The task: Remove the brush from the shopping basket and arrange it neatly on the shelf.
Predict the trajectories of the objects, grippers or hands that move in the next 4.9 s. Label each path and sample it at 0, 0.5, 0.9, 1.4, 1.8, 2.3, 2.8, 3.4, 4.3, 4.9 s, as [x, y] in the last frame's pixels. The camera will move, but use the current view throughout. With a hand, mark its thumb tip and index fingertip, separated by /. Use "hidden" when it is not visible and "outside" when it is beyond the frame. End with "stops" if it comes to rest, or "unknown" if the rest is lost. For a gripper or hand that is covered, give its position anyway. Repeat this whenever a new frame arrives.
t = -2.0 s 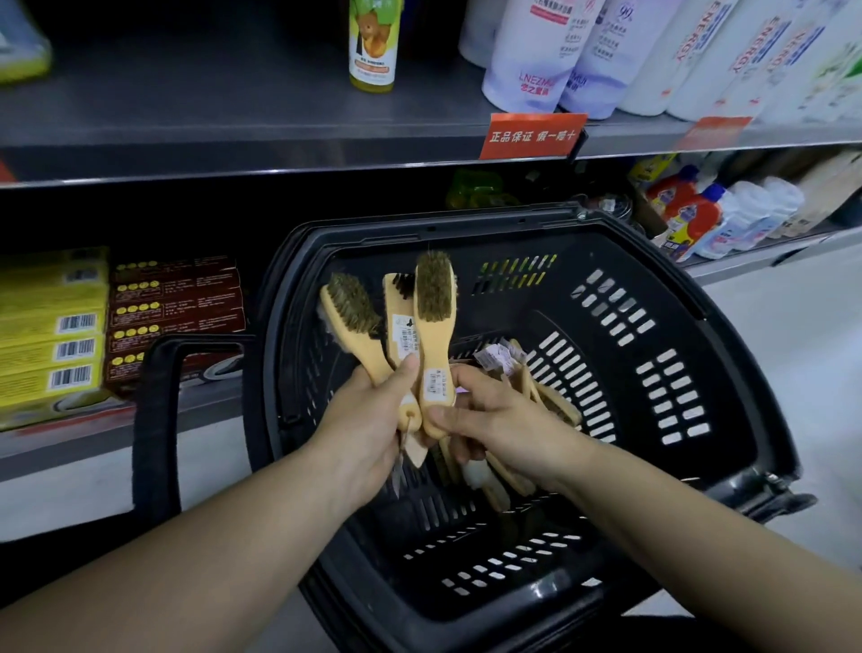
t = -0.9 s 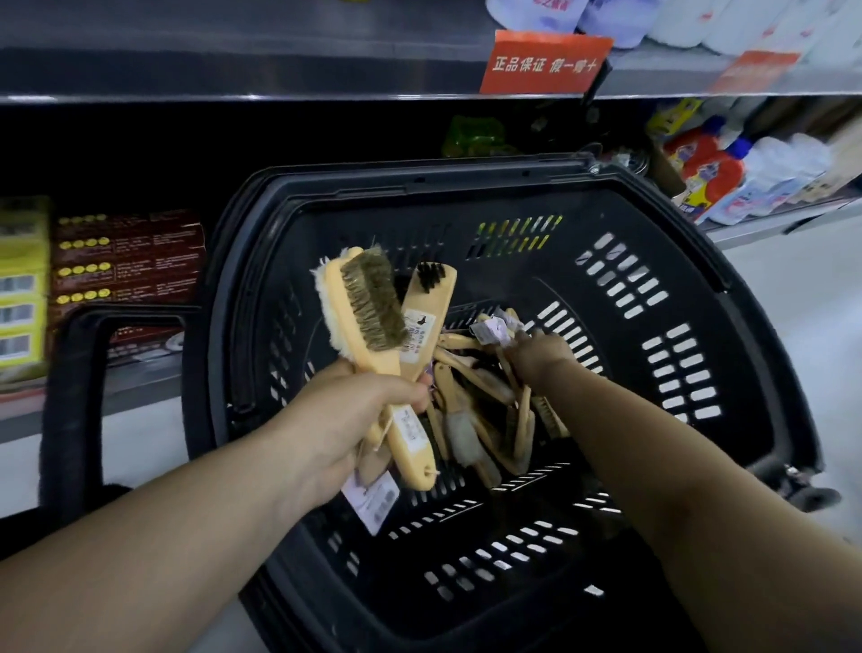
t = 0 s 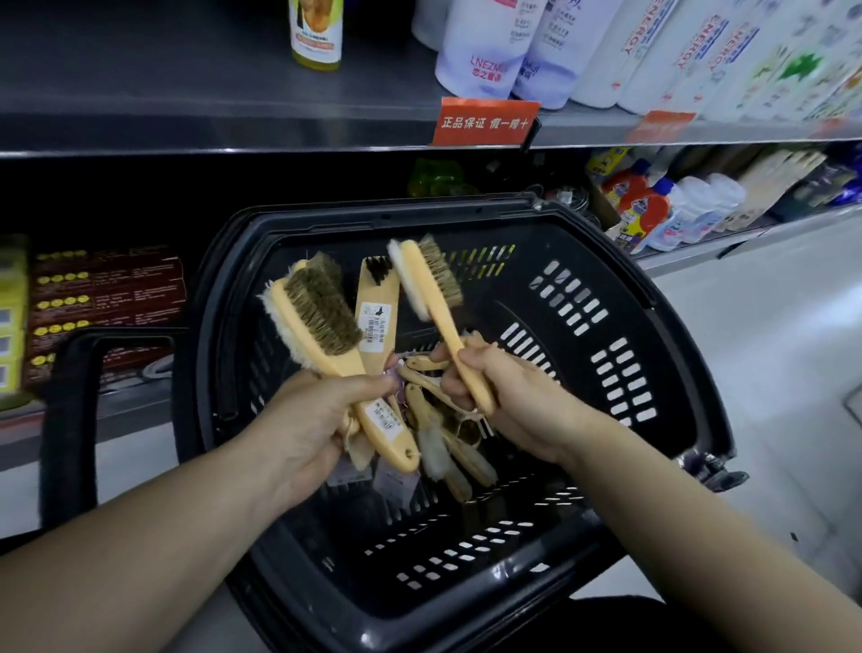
pointed wooden brush with black tuft: [374, 330] [404, 317] [387, 318] [390, 289] [392, 263] hidden hidden hidden [108, 288] hidden
wooden brush with brown and white bristles: [343, 361] [340, 377] [329, 378] [335, 375] [320, 328] [213, 388] outside [5, 321] [35, 385] outside
wooden brush with brown and white bristles: [440, 319] [383, 367] [367, 373] [373, 373] [360, 319] [272, 354] [29, 313] [65, 287] [73, 328] outside
wooden brush with brown bristles: hidden hidden hidden hidden [457, 373] [353, 373] [27, 311] [22, 280] [104, 260] [138, 353]
left hand: [404, 386]/[407, 371] [408, 381]/[401, 379] [383, 387]/[373, 385] [382, 391]/[376, 386] [372, 350]/[368, 345] [317, 411]/[343, 391] [115, 364]/[170, 376] [139, 333]/[141, 322] [137, 375]/[173, 383] [65, 354]/[46, 365]
right hand: [455, 357]/[433, 365] [393, 375]/[403, 409] [442, 364]/[432, 377] [421, 455]/[411, 404] [477, 360]/[475, 329] [382, 283]/[365, 251] [102, 261]/[84, 180] [159, 331]/[98, 273] [171, 272]/[137, 283] [184, 325]/[152, 337]

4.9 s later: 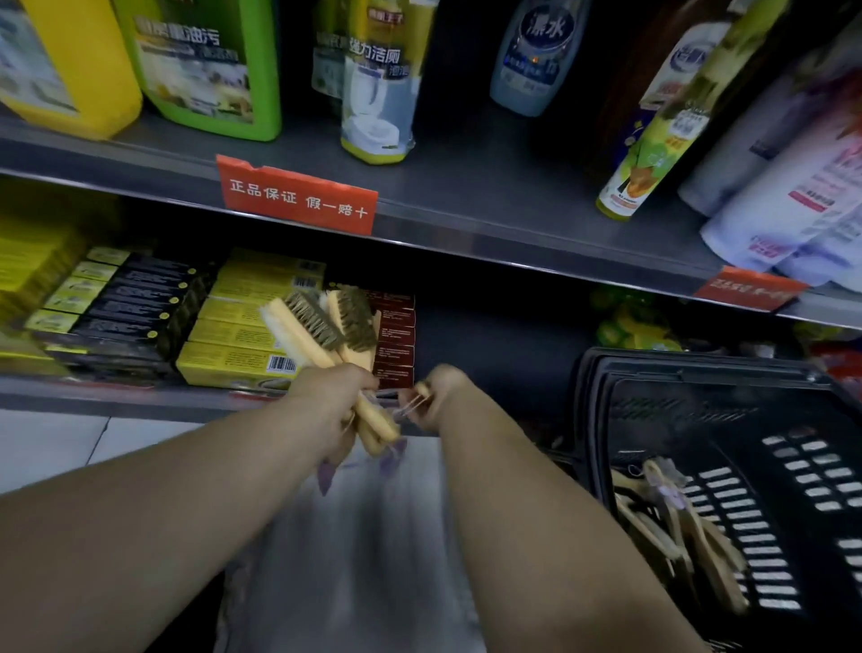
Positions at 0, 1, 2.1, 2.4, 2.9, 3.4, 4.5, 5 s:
wooden brush with brown bristles: hidden hidden [378, 324] [391, 326] [405, 332] [426, 341] [487, 361] [489, 359]
pointed wooden brush with black tuft: hidden [397, 323] [403, 345] [417, 349] [483, 353] [468, 360] [471, 351] [471, 351]
wooden brush with brown and white bristles: [330, 364] [351, 345] [363, 351] [374, 356] [382, 347] [389, 353] [416, 364] [447, 355]
wooden brush with brown and white bristles: [357, 343] [376, 338] [441, 363] [445, 361] stops
wooden brush with brown bristles: [420, 394] [421, 353] stops
left hand: [379, 380]/[369, 385] [387, 368]/[393, 366] [398, 370]/[398, 358] [413, 376]/[410, 358] [418, 357]/[422, 355] [415, 359]/[419, 367] [427, 371]/[433, 381] [454, 372]/[460, 370]
right hand: [428, 373]/[414, 379] [420, 381]/[417, 376] [440, 375]/[443, 382] [455, 367]/[443, 371] [474, 376]/[470, 362] [469, 378]/[471, 369] [488, 378]/[484, 375] [444, 391]/[437, 388]

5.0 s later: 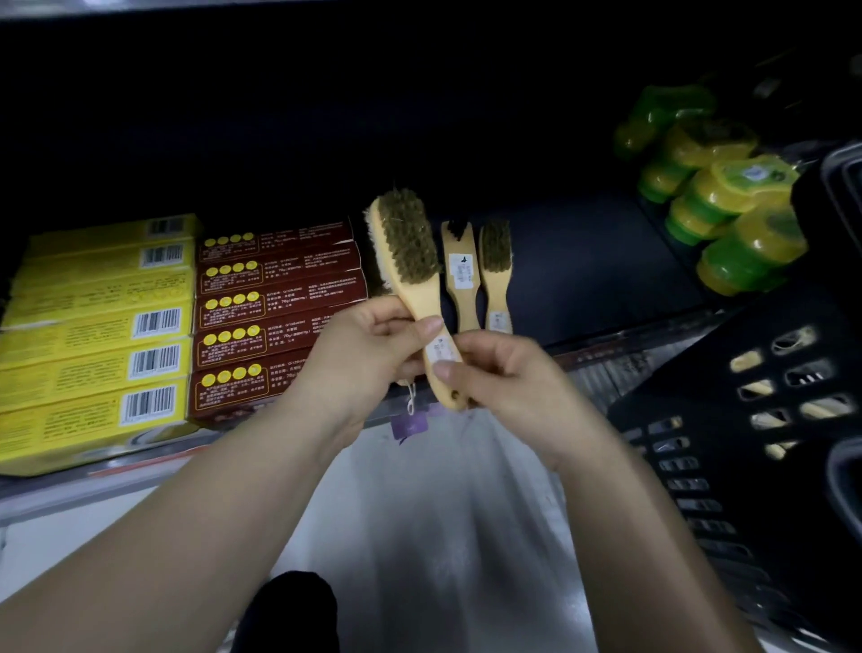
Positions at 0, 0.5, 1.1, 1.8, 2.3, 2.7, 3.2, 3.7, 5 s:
black shopping basket: [761, 438] [761, 438] [761, 438] outside outside outside outside stops
wooden brush with brown and white bristles: [422, 296] [528, 276] [538, 273] [770, 285] stops
left hand: [439, 323]/[448, 315] [489, 361]/[498, 321] [473, 362]/[496, 344] outside outside outside/[859, 387] outside outside/[855, 391] outside
right hand: [431, 361]/[419, 359] [536, 305]/[537, 291] [510, 323]/[525, 295] outside unknown

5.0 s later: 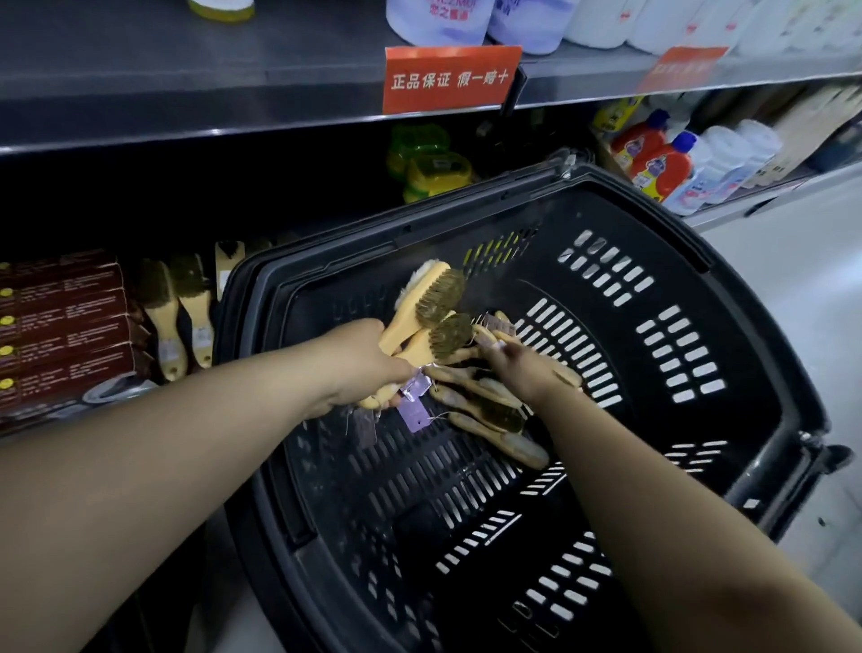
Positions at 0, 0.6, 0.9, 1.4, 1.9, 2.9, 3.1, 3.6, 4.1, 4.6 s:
black shopping basket: [525, 417] [525, 417] [525, 417] [525, 417] [525, 417] [525, 417] [525, 417] [525, 417] [591, 416] [629, 411]
wooden brush with brown and white bristles: [408, 320] [411, 305] [418, 305] [422, 299] [418, 290] [412, 235] [286, 215] outside outside [134, 284]
wooden brush with brown bristles: [420, 353] [433, 334] [448, 331] [444, 327] [449, 312] [471, 271] [361, 258] [21, 318] [84, 330] [186, 307]
wooden brush with white bristles: [498, 439] [478, 469] [466, 388] [461, 354] [454, 345] [530, 280] [409, 292] [15, 316] [103, 333] [205, 304]
wooden brush with white bristles: hidden hidden hidden hidden hidden [535, 304] [471, 295] [102, 315] [148, 346] [230, 328]
left hand: [413, 370]/[406, 363] [433, 365]/[417, 353] [443, 333]/[431, 351] [450, 395]/[450, 369] [456, 378]/[440, 353] [523, 331]/[512, 313] [416, 321]/[410, 292] [157, 386]/[145, 343] [176, 382]/[165, 352] [237, 360]/[238, 336]
right hand: [479, 350]/[487, 348] [491, 467]/[487, 432] [507, 379]/[487, 349] [494, 336]/[493, 313] [495, 399]/[499, 381] [575, 259]/[534, 253] [494, 251]/[448, 249] [196, 212]/[178, 229] [336, 344]/[297, 330] [353, 350]/[352, 342]

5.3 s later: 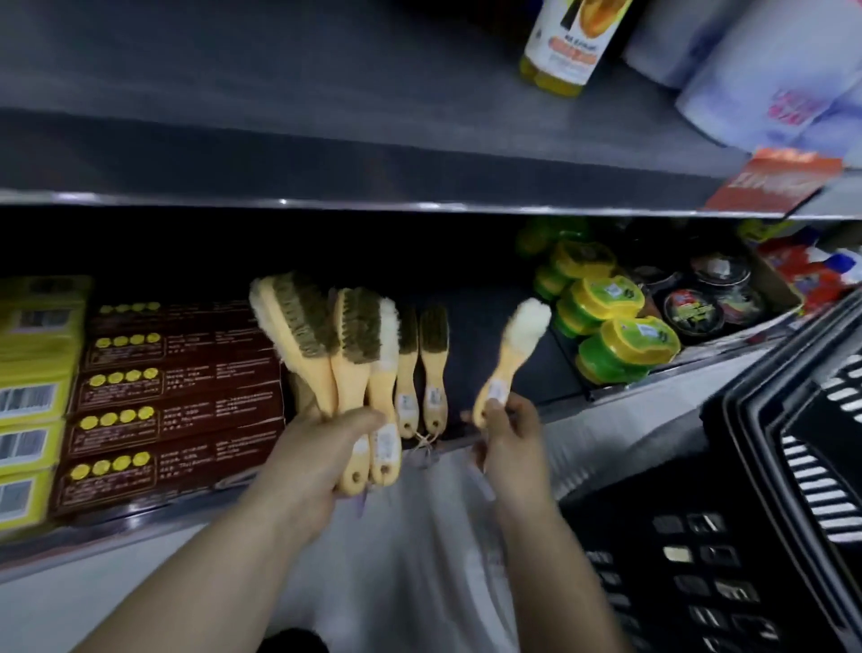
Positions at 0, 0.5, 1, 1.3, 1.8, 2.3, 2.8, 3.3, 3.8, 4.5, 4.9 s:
black shopping basket: [748, 491] [748, 491] [748, 491] [748, 491] [748, 491] [748, 491] [748, 491] [748, 491] [748, 491] [748, 491] outside
wooden brush with brown and white bristles: [310, 361] [339, 360] [364, 349] [350, 355] [375, 363] [377, 373] [411, 386] [460, 372] [532, 348] [552, 325] [552, 325]
wooden brush with brown bristles: [354, 384] [377, 381] [400, 377] [393, 380] [411, 389] [530, 347] [511, 352] [516, 335] stops
wooden brush with white bristles: [385, 388] [406, 385] [434, 378] [504, 359] [493, 352] [493, 338] stops
wooden brush with white bristles: [510, 361] [462, 357] [465, 343] stops
left hand: [382, 413]/[374, 395] [410, 411]/[401, 392] [431, 394]/[424, 386] [411, 391]/[398, 383] [424, 403]/[419, 386] [400, 394]/[421, 382] [429, 419]/[443, 407] [451, 421]/[461, 402] [434, 420]/[443, 411] [699, 414]/[743, 419] outside/[859, 590]
right hand: [490, 399]/[482, 396] [473, 396]/[467, 398] [438, 407]/[426, 412] [504, 381]/[496, 386] [484, 388]/[475, 384] [514, 387]/[509, 388] [522, 388]/[517, 383] [473, 425]/[464, 410] [540, 376]/[544, 377] [802, 358]/[819, 332] outside/[859, 647]

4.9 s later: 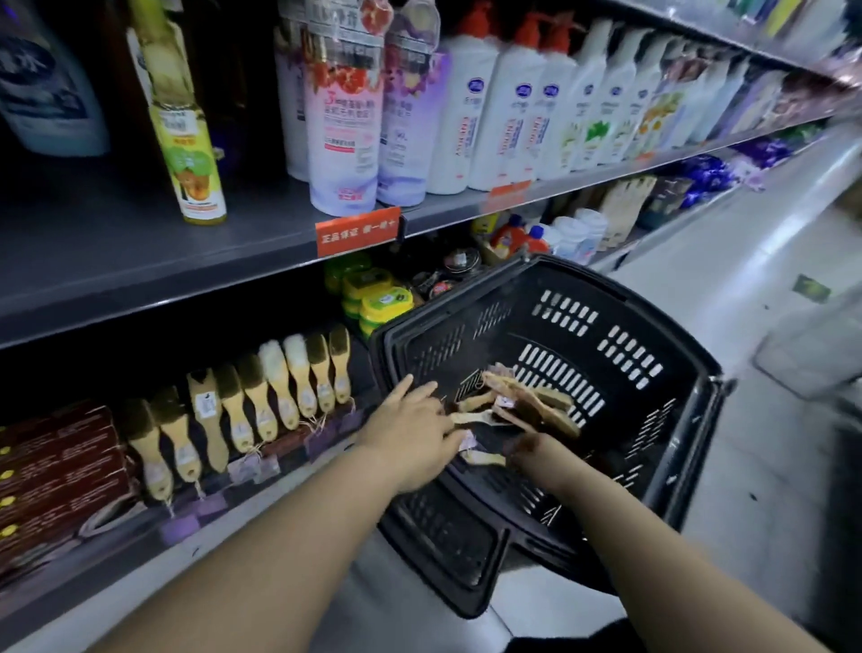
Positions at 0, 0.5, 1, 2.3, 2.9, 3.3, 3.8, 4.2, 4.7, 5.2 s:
black shopping basket: [545, 417] [485, 449] [470, 449] stops
wooden brush with dark bristles: [488, 459] [460, 489] [439, 487] [409, 404] [407, 412] [397, 432] [407, 436] [409, 407] [402, 416] [400, 422]
pointed wooden brush with black tuft: hidden hidden hidden [475, 385] [433, 405] [421, 413] [422, 409] [428, 394] [424, 400] [426, 407]
wooden brush with brown bristles: hidden hidden hidden hidden hidden hidden [463, 427] [469, 403] [447, 436] [447, 446]
left hand: [468, 425]/[458, 423] [453, 425]/[444, 430] [415, 443]/[416, 425] [422, 423]/[424, 415] [456, 416]/[444, 424] [436, 451]/[431, 446] [448, 426]/[441, 446] [463, 408]/[466, 422] [453, 437]/[443, 429] [458, 448]/[438, 436]
right hand: [507, 454]/[499, 457] [475, 474]/[482, 458] [456, 499]/[446, 491] [500, 411]/[493, 402] [428, 478]/[429, 465] [481, 425]/[494, 419] [479, 406]/[494, 411] [478, 453]/[477, 429] [481, 473]/[473, 452] [471, 416]/[474, 403]

